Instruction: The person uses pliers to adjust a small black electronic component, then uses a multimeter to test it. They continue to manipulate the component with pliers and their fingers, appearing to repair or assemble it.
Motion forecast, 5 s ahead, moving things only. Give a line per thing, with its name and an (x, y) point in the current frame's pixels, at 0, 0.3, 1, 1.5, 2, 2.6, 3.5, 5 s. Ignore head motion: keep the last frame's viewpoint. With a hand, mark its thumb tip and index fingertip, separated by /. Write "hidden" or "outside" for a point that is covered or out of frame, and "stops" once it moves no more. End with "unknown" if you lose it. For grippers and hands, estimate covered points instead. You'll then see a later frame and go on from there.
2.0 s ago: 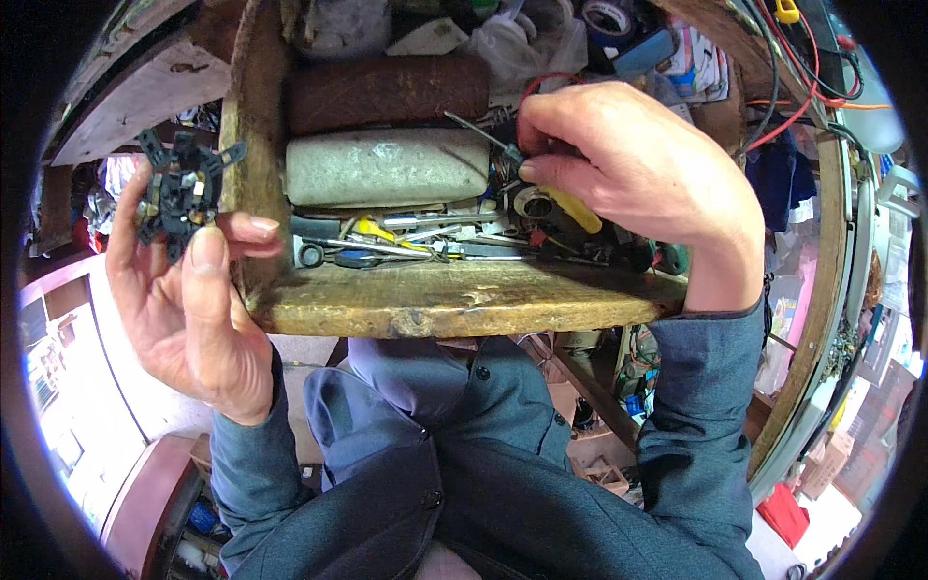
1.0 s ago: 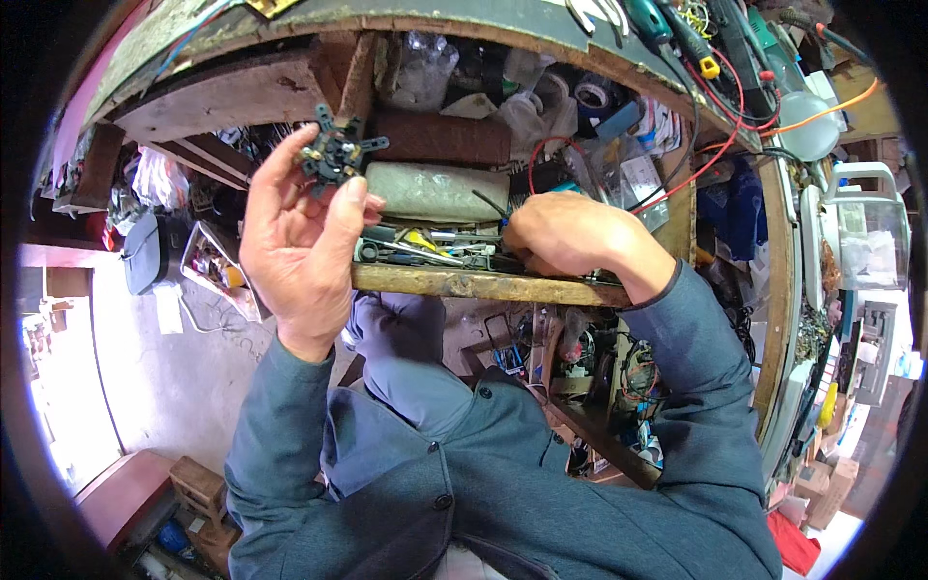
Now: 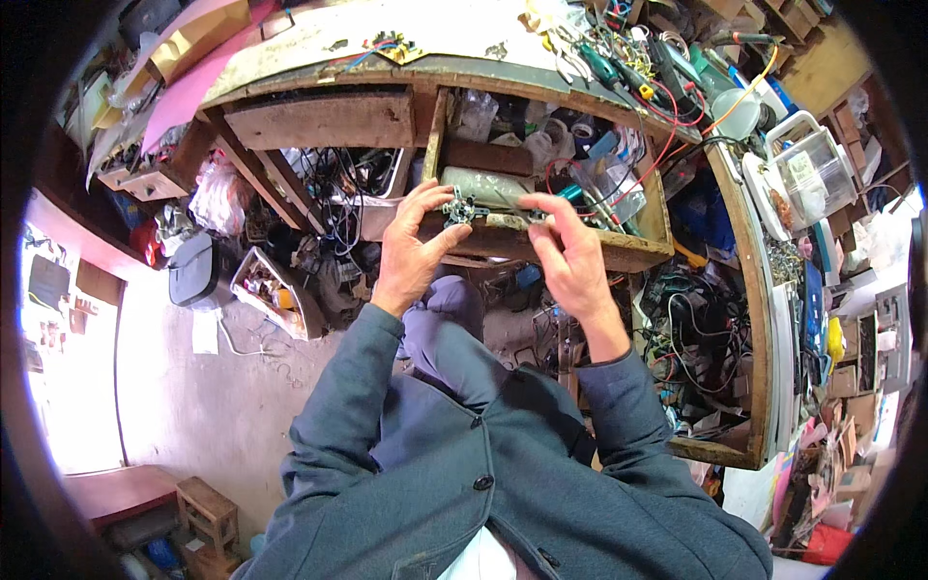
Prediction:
thin metal needle file: (505, 215) (493, 233) (490, 236) (492, 236) (491, 236) (496, 225) (489, 222) (495, 229)
left hand: (465, 230)/(451, 197) (467, 233)/(449, 201) (461, 231)/(455, 193) (465, 233)/(448, 206) (480, 234)/(456, 193) (476, 236)/(457, 193) (481, 228)/(461, 202) (489, 237)/(458, 203)
right hand: (534, 228)/(530, 209) (512, 249)/(509, 234) (510, 250)/(504, 236) (511, 250)/(506, 239) (507, 251)/(505, 237) (511, 239)/(507, 227) (509, 236)/(503, 226) (519, 247)/(516, 239)

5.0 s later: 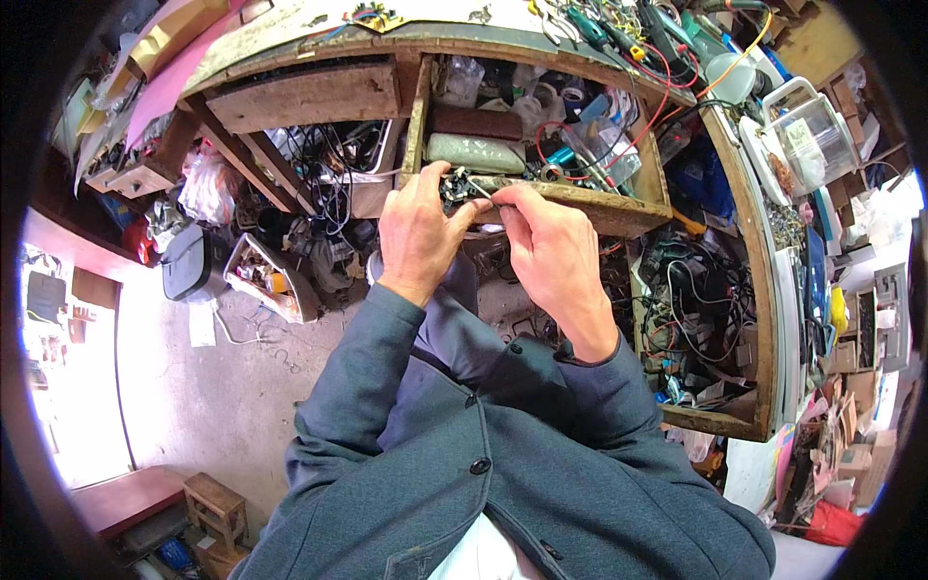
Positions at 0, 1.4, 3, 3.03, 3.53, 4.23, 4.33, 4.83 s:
small black electronic component: (455, 186) (459, 185) (466, 187) (466, 187) (460, 185) (473, 120) stops
thin metal needle file: (483, 193) (484, 202) (494, 197) (494, 197) (492, 196) (546, 18) (541, 9) (512, 20)
left hand: (478, 203)/(445, 169) (474, 205)/(441, 183) (481, 197)/(456, 175) (480, 197)/(455, 175) (474, 196)/(451, 171) (466, 121)/(461, 108) (473, 118)/(467, 105) (466, 128)/(460, 106)
right hand: (510, 211)/(506, 202) (509, 223)/(506, 210) (517, 220)/(512, 204) (517, 219)/(511, 203) (511, 214)/(508, 202) (551, 39)/(550, 35) (549, 24)/(549, 20) (585, 72)/(580, 68)

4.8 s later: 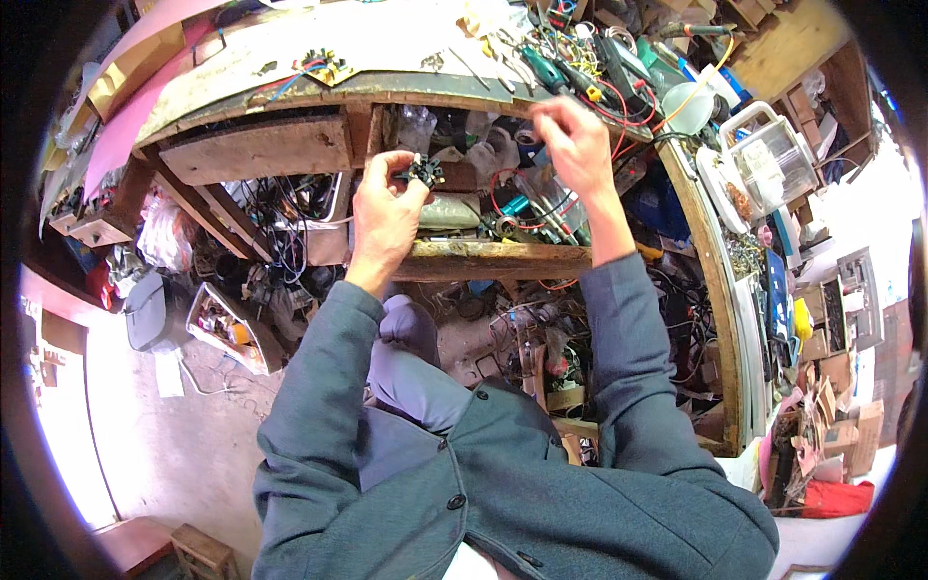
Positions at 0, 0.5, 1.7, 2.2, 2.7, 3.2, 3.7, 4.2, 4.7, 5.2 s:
small black electronic component: (423, 173) (427, 180) (433, 184) (440, 191) stops
small thin screwdriver: hidden hidden (493, 139) (472, 152) (467, 158) (466, 157) stops
left hand: (419, 184)/(412, 161) (419, 190)/(421, 168) (429, 193)/(424, 173) (435, 199)/(432, 180) stops
right hand: (539, 118)/(534, 114) (528, 181)/(528, 176) (485, 149)/(483, 137) (460, 162)/(462, 151) (456, 166)/(461, 158) (456, 169)/(455, 161) (451, 165)/(451, 153) stops

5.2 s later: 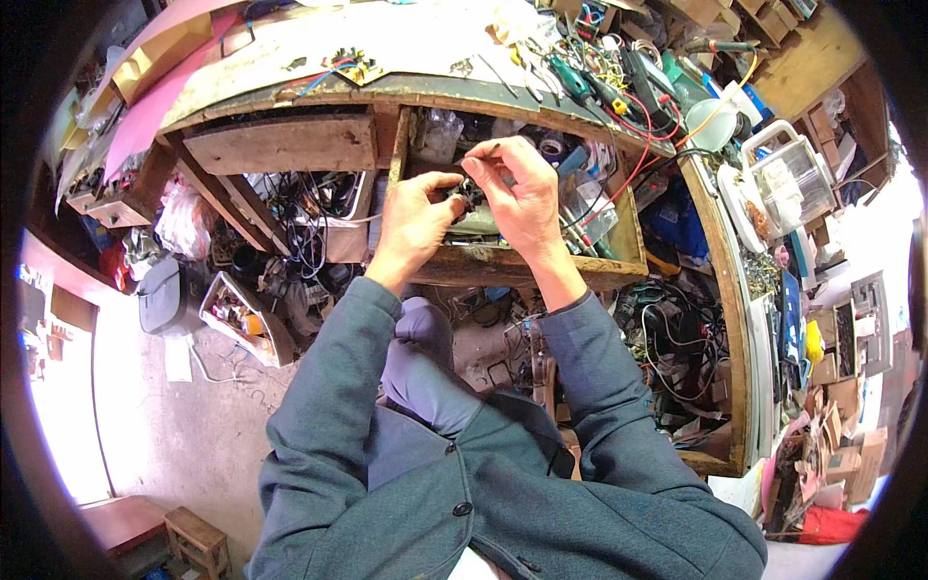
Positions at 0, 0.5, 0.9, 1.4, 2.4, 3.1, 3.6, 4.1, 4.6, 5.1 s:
small thin screwdriver: (486, 162) (489, 157) (497, 145) (493, 169) (519, 67) (534, 47) (499, 190) (502, 185) (496, 188) (488, 187)
right hand: (476, 165)/(475, 155) (471, 166)/(475, 159) (490, 158)/(483, 140) (466, 189)/(471, 189) (505, 82)/(512, 80) (520, 48)/(517, 50) (521, 179)/(508, 179) (504, 179)/(495, 178) (493, 187)/(493, 181) (496, 195)/(493, 177)

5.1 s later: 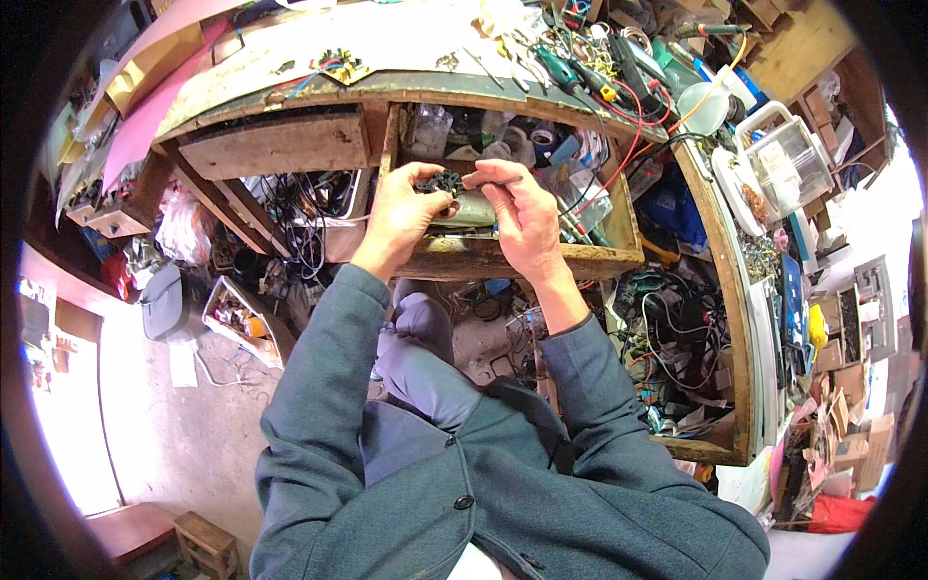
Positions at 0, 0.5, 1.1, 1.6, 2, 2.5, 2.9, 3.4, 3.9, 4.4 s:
small thin screwdriver: (478, 178) (481, 174) (484, 174) (477, 166) (475, 158) (477, 157) (479, 162) (486, 148) (494, 177) (490, 180)
right hand: (487, 186)/(483, 168) (473, 177)/(475, 171) (474, 173)/(478, 166) (469, 170)/(470, 164) (476, 165)/(474, 152) (475, 163)/(473, 156) (471, 168)/(473, 157) (494, 159)/(488, 131) (464, 192)/(466, 191) (464, 190)/(470, 192)

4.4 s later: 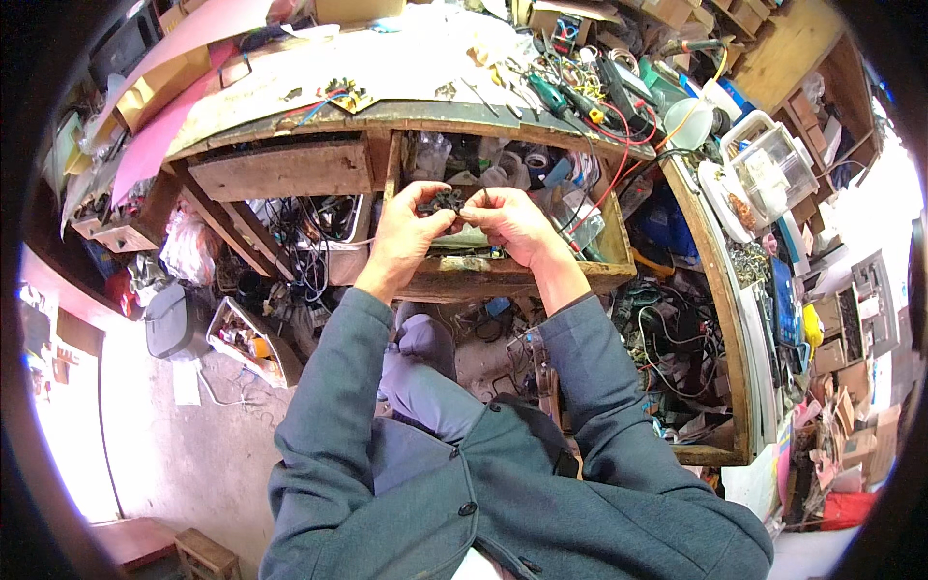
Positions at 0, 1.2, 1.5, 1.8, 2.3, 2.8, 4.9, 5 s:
right hand: (463, 213)/(469, 214) (467, 203)/(469, 203) (469, 202)/(473, 205) (471, 202)/(480, 202) (472, 205)/(483, 204) (469, 200)/(484, 201) (501, 195)/(494, 198) (506, 206)/(502, 200)

